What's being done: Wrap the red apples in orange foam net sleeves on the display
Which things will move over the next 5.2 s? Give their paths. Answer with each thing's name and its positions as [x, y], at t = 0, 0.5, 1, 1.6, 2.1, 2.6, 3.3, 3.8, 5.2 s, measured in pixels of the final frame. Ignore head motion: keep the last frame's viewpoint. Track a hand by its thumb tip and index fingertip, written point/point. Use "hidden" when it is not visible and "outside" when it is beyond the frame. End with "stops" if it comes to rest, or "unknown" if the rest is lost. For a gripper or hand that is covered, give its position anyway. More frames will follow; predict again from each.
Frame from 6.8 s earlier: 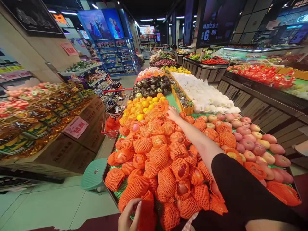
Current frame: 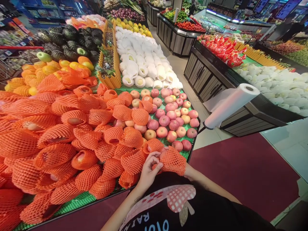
orange foam net sleeve: [173, 160] [172, 164] [169, 159] [163, 158] [169, 170] [156, 161] [180, 136] hidden [163, 145]
red apple: hidden [160, 161] [162, 159] [159, 157] [166, 169] [159, 160] [179, 137] hidden [162, 146]
left hand: [162, 162]/[159, 167] [164, 167]/[162, 153] [165, 164]/[158, 153] [152, 161]/[153, 154] [156, 178]/[161, 159] [143, 166]/[152, 154] [160, 159]/[159, 160] [162, 161]/[161, 161] [73, 130]/[74, 132]

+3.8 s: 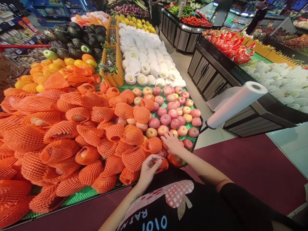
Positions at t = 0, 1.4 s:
left hand: [162, 160]/[161, 160] [76, 127]/[77, 129]
right hand: [169, 148]/[160, 139] [162, 157]/[166, 151]

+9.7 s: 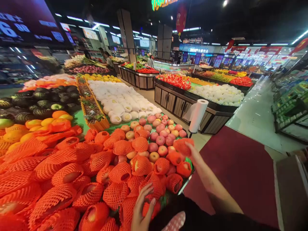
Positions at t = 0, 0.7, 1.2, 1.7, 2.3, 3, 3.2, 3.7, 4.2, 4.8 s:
orange foam net sleeve: hidden hidden [84, 173] [100, 154] [148, 171] [164, 197] [156, 197] [162, 201] [156, 183] [154, 182]
left hand: [153, 199]/[153, 189] [152, 205]/[155, 199] [95, 168]/[94, 164] [92, 164]/[92, 160] [151, 196]/[158, 183] [163, 214]/[174, 211] [157, 199]/[160, 198] [153, 209]/[165, 207] [142, 195]/[150, 175] [154, 193]/[158, 182]

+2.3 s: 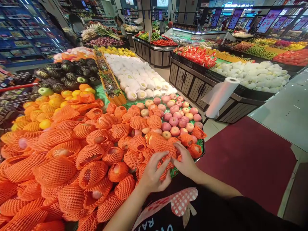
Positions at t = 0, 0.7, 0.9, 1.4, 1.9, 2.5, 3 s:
orange foam net sleeve: [162, 146] [176, 170] [169, 168] [174, 172] [169, 157] [167, 156] [165, 153]
left hand: [165, 166]/[172, 157] [175, 182]/[185, 182] [170, 170]/[173, 170] [165, 176]/[177, 177] [156, 164]/[163, 150] [167, 164]/[171, 157] [155, 160]/[157, 144]
right hand: [167, 155]/[168, 152] [178, 180]/[174, 160] [176, 164]/[181, 160] [175, 175]/[174, 167] [177, 149]/[176, 145] [166, 155]/[170, 152] [171, 153]/[175, 151]

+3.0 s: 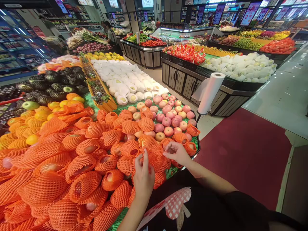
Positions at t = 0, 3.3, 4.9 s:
orange foam net sleeve: [156, 156] [171, 162] [171, 167]
red apple: hidden [152, 159] [171, 167]
left hand: [147, 163]/[146, 148] [156, 159]/[151, 156] [168, 174]/[164, 167]
right hand: [162, 154]/[167, 152] [164, 172]/[156, 176] unknown

